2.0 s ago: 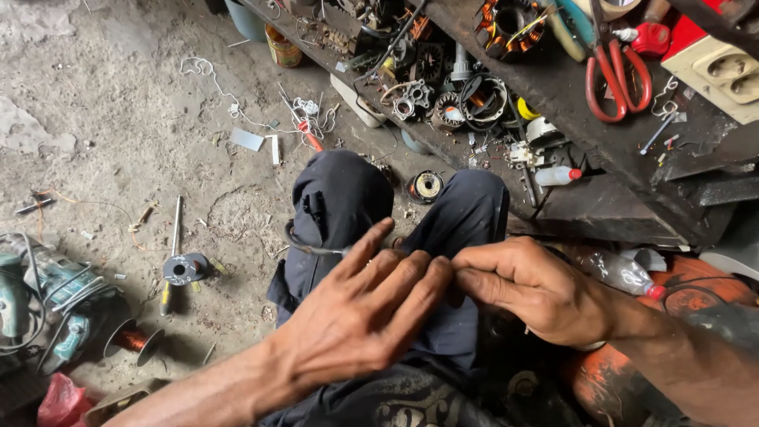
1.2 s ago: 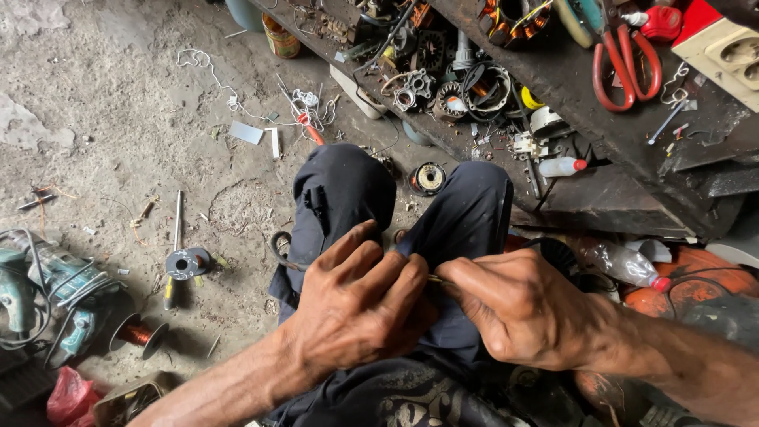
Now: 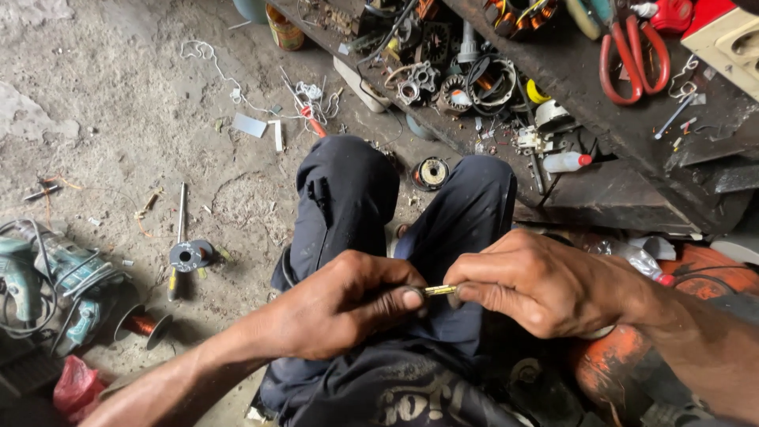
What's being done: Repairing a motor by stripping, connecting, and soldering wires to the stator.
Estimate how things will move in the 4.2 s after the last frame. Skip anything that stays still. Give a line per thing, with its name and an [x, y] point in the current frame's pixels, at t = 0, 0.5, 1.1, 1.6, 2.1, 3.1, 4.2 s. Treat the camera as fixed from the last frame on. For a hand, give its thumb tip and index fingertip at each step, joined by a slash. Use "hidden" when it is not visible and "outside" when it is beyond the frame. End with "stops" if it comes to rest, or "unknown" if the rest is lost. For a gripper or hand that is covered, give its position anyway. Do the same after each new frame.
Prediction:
black power cable with exposed wires: [426, 291] [422, 274] [396, 246] [388, 224] [384, 224] [343, 168] [354, 185]
red-handled scissors: [624, 36] [624, 36] [624, 36] [624, 36] [624, 36] [619, 34] [436, 183]
left hand: [422, 297]/[403, 320] [413, 277]/[428, 301] [383, 278]/[389, 242] [369, 250]/[375, 226] [373, 238]/[385, 217] [330, 175]/[331, 147] [383, 217]/[382, 186]
right hand: [459, 297]/[456, 297] [457, 273]/[448, 284] [474, 239]/[464, 225] [473, 235]/[460, 193] [397, 233]/[400, 209] [626, 67]/[634, 50] [403, 222]/[425, 213]

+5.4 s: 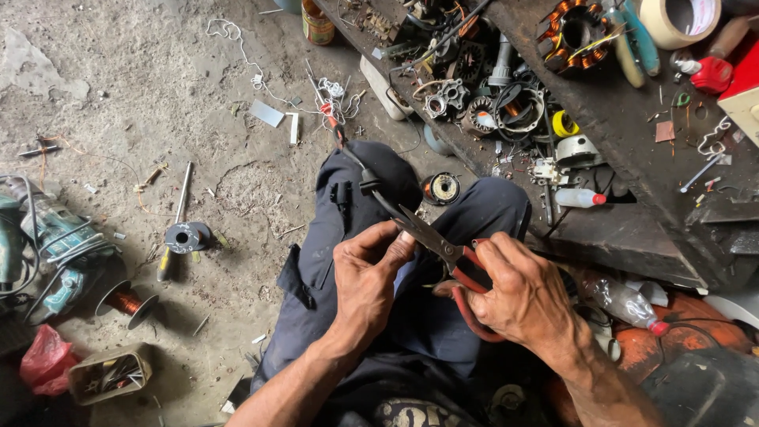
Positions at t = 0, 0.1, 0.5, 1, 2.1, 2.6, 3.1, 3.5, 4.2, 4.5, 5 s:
red-handled scissors: [457, 259] [456, 258] [456, 258] [463, 261] [459, 259] [458, 262] [455, 261] [452, 259] [455, 261] [491, 233] [490, 225]
left hand: [416, 231]/[418, 227] [418, 231]/[423, 226] [414, 231]/[423, 236] [415, 234]/[399, 261] [418, 235]/[423, 241] [417, 239]/[423, 246] [413, 237]/[416, 248] [418, 241]/[423, 249] [422, 245]/[424, 250] [414, 236]/[418, 240] [412, 232]/[413, 240]
right hand: [441, 290]/[482, 272] [440, 287]/[481, 271] [441, 293]/[487, 269] [447, 292]/[495, 272] [449, 297]/[485, 273] [445, 299]/[489, 273] [443, 294]/[487, 271] [442, 294]/[488, 262] [446, 287]/[491, 271] [430, 269]/[453, 243] [420, 239]/[455, 242]

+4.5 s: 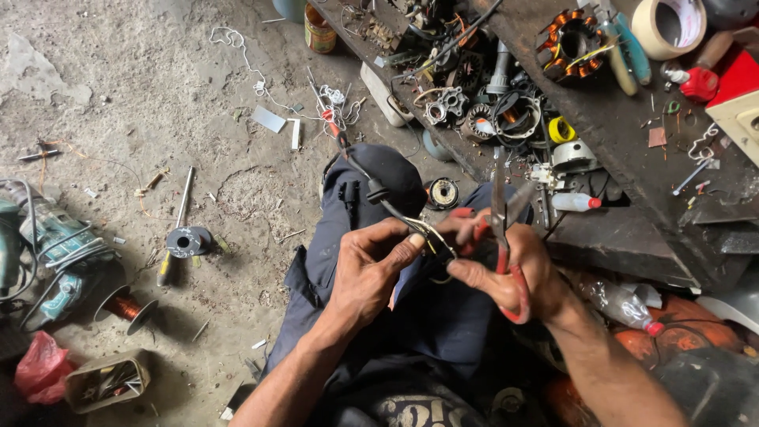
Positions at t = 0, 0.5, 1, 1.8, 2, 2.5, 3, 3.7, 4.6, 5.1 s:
red-handled scissors: [500, 228] [504, 217] [470, 243] [456, 252] [456, 252] [459, 252] [462, 250] [469, 250] [469, 256] [468, 250]
left hand: [423, 234]/[427, 239] [420, 231]/[420, 239] [406, 228]/[416, 219] [416, 227]/[419, 223] [419, 229]/[420, 226] [418, 228]/[419, 225] [416, 232]/[419, 229] [415, 233]/[417, 235] [419, 233]/[417, 239] [417, 229]/[418, 233]
right hand: [437, 267]/[459, 241] [428, 238]/[462, 241] [444, 267]/[479, 247] [442, 283]/[486, 265] [444, 282]/[487, 263] [449, 282]/[490, 263] [459, 279]/[496, 261] [459, 281]/[506, 259] [457, 289]/[502, 267] [458, 280]/[501, 257]

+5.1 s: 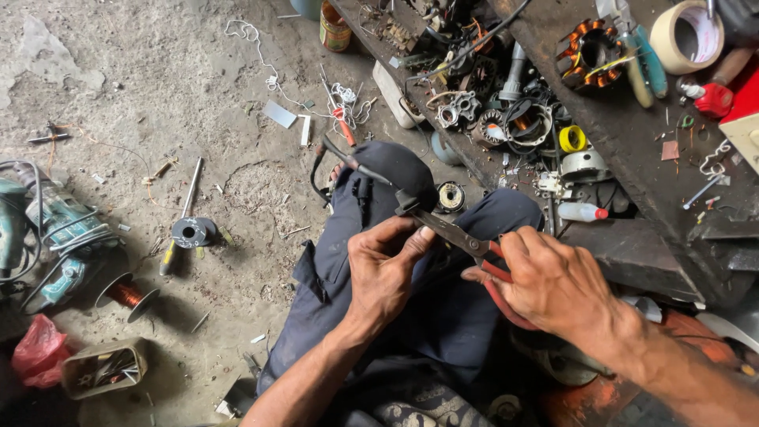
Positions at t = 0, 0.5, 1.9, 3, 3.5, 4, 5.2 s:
black power cable with exposed wires: [406, 202] [404, 200] [397, 191] [395, 161] [417, 169] [395, 157] [490, 48]
red-handled scissors: [480, 251] [480, 252] [515, 194] [524, 151] [527, 146] [552, 110] [625, 80]
left hand: [435, 226]/[436, 230] [432, 228]/[435, 228] [415, 219]/[418, 222] [397, 206]/[397, 198] [398, 189]/[416, 143] [413, 165]/[425, 134] [542, 58]/[540, 22]
right hand: [469, 281]/[513, 259] [468, 285]/[517, 262] [452, 215]/[477, 211] [459, 185]/[479, 183] [462, 183]/[479, 179] [483, 162]/[502, 155] [522, 149]/[563, 126]

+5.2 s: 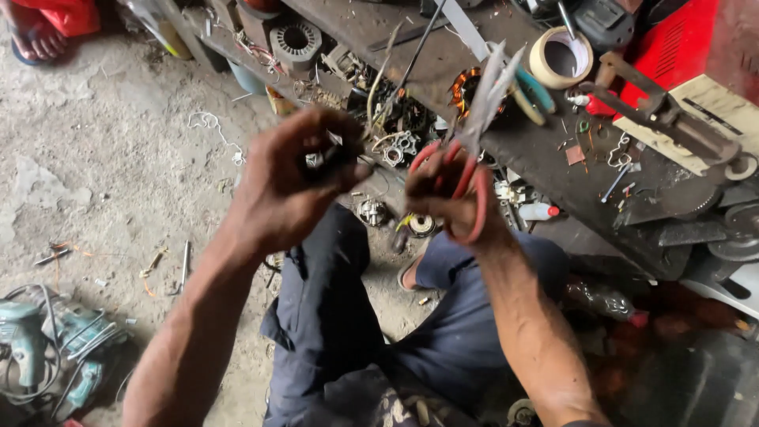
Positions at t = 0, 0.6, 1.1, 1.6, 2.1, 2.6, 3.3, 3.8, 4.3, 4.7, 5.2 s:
black power cable with exposed wires: [344, 157] [403, 59] [411, 67] [419, 67] [419, 52] [429, 65] [432, 56] [426, 53] [420, 49] [422, 52] [429, 53]
red-handled scissors: [467, 145] [528, 20] [476, 23] outside [499, 122] [498, 105] [522, 75] [515, 6] [512, 31] [484, 73] [483, 92]
left hand: [368, 169]/[361, 143] [423, 61]/[420, 58] [429, 74]/[436, 66] [443, 69]/[451, 63] [431, 55]/[440, 49] [448, 68]/[457, 67] [453, 57]/[462, 54] [460, 53]/[465, 53] [449, 44]/[451, 42] [447, 46]/[451, 41] [459, 50]/[457, 56]
right hand: [408, 212]/[433, 188] [493, 49]/[510, 30] [435, 65]/[453, 37] [459, 21]/[492, 19] [486, 127]/[484, 149] [482, 99]/[494, 135] [493, 89]/[518, 108] [465, 34]/[490, 26] [472, 57]/[490, 50] [466, 90]/[500, 95] [467, 101]/[489, 124]

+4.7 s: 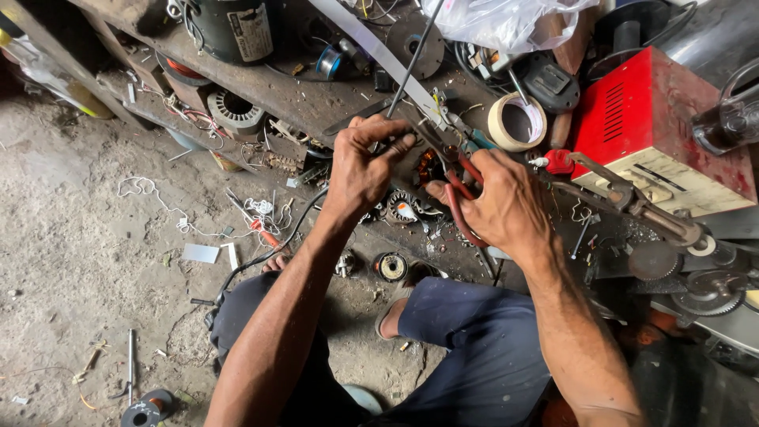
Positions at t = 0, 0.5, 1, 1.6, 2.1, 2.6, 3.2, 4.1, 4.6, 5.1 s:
black power cable with exposed wires: [384, 147] [392, 149] [397, 151] [406, 138] [405, 137] [401, 145] [392, 141] [398, 144] [399, 141] [410, 140]
red-handled scissors: [451, 164] [451, 179] [454, 172] [455, 182] [464, 161] [496, 122] [483, 134] [459, 166] [458, 165] [453, 179]
left hand: [410, 141]/[413, 135] [423, 145]/[422, 151] [432, 149]/[430, 150] [428, 134]/[428, 150] [431, 131]/[435, 139] [433, 149]/[428, 128] [433, 143]/[428, 137] [440, 148]/[437, 151] [437, 146]/[432, 155] [442, 134]/[442, 149]
right hand: [435, 185]/[469, 182] [437, 194]/[460, 208] [444, 196]/[473, 194] [444, 176]/[454, 219] [493, 147]/[451, 210] [452, 146]/[470, 140] [449, 145]/[474, 149] [445, 195]/[479, 185] [444, 191]/[477, 184] [437, 188]/[462, 210]

